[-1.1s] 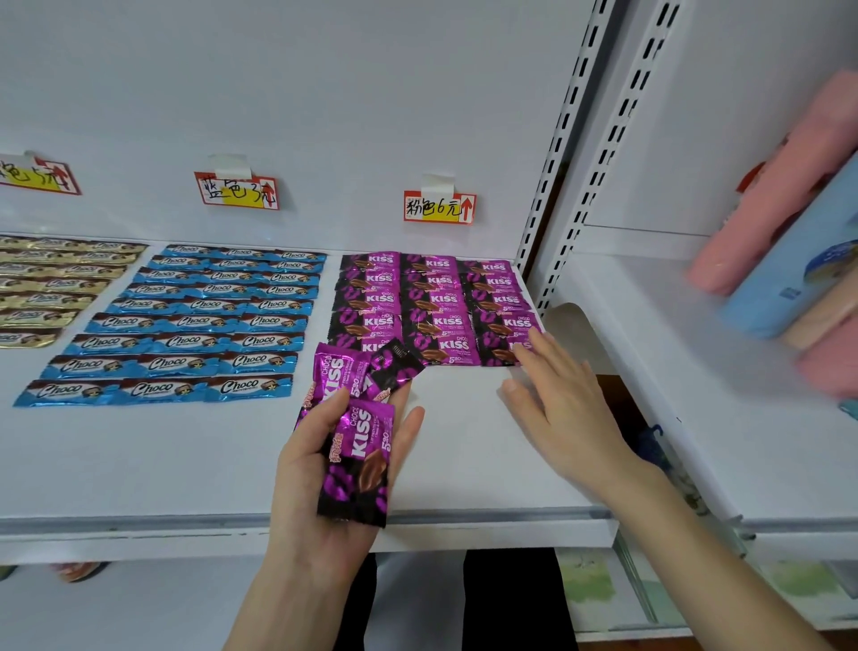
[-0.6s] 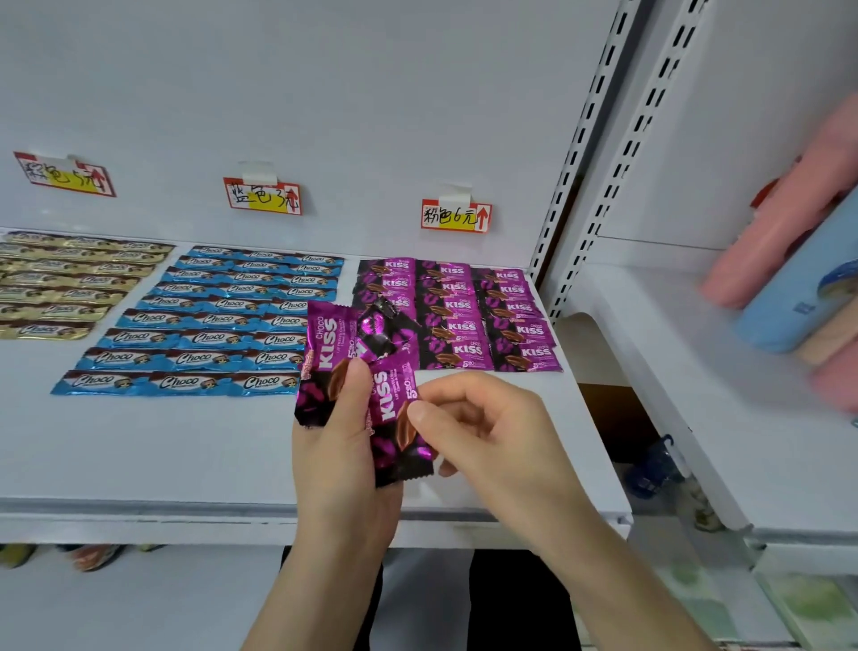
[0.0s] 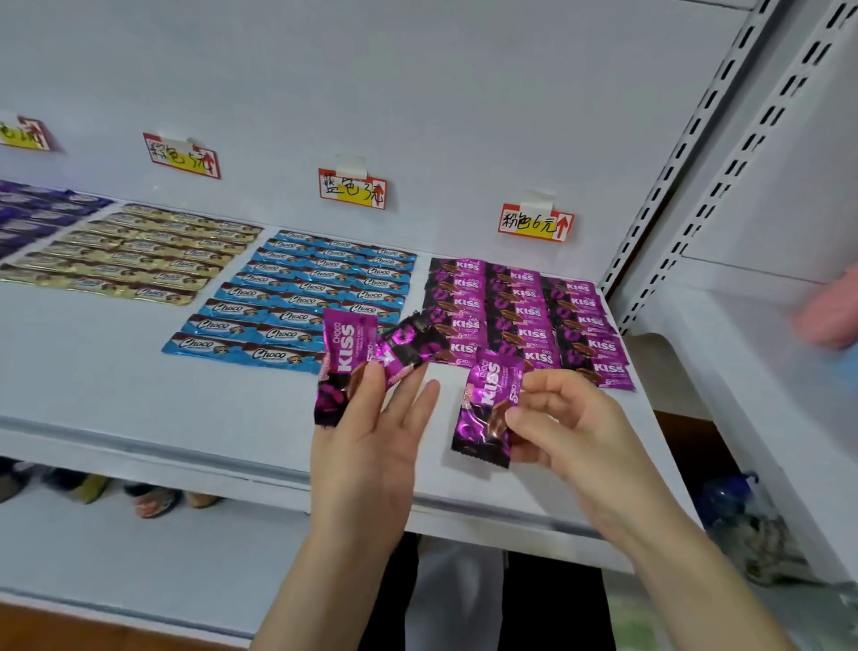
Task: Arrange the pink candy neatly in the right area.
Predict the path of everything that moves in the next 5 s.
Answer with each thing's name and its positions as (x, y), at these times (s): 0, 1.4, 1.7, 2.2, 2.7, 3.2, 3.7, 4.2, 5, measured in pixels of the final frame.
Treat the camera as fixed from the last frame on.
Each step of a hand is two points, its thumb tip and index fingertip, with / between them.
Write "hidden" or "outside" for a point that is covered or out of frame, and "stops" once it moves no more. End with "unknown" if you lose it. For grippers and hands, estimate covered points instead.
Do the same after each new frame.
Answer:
pink KISS candy packet: (488, 407) (443, 380) (444, 382) (451, 381) stops
pink KISS candy packet: (408, 348) (354, 392) (355, 394) (445, 411) (513, 409) (548, 441) (535, 468) (531, 393) (527, 390)
pink KISS candy packet: (345, 366) (294, 407) (296, 409) (370, 393) (419, 386) (414, 390) (399, 394) (393, 398) (387, 400)
left hand: (377, 363)/(379, 340) (324, 408)/(316, 380) (327, 411)/(321, 384) (408, 403)/(415, 370) (444, 392)/(455, 367) (434, 398)/(456, 409) (424, 399)/(447, 407) (416, 401)/(437, 409) (398, 396)/(425, 405)
right hand: (501, 410)/(507, 384) (430, 406)/(436, 377) (432, 404)/(435, 376) (451, 386)/(458, 376) (523, 408)/(530, 393) (570, 457)/(552, 440) (554, 474)/(528, 458) (534, 417)/(528, 385) (529, 413)/(524, 391)

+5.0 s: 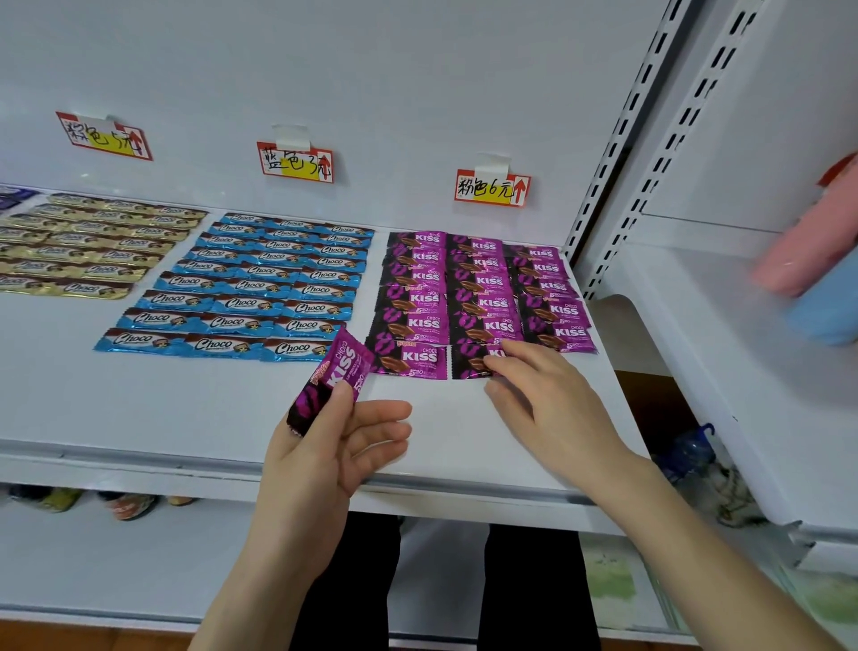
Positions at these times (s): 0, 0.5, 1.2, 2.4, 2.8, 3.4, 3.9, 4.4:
pink KISS candy packet: (331, 381) (300, 387) (315, 386) (477, 392) (568, 389) (579, 414) (573, 366) (569, 363)
left hand: (344, 377)/(373, 383) (314, 377)/(344, 386) (327, 379)/(356, 389) (464, 367)/(495, 364) (563, 424)/(554, 367) (515, 436)/(497, 433) (509, 434)/(498, 423) (516, 431)/(502, 420)
right hand: (488, 383)/(484, 361) (407, 391)/(401, 366) (479, 379)/(478, 354) (492, 347)/(490, 377) (615, 356)/(581, 371) (578, 428)/(566, 395) (563, 383)/(562, 353) (560, 385)/(558, 353)

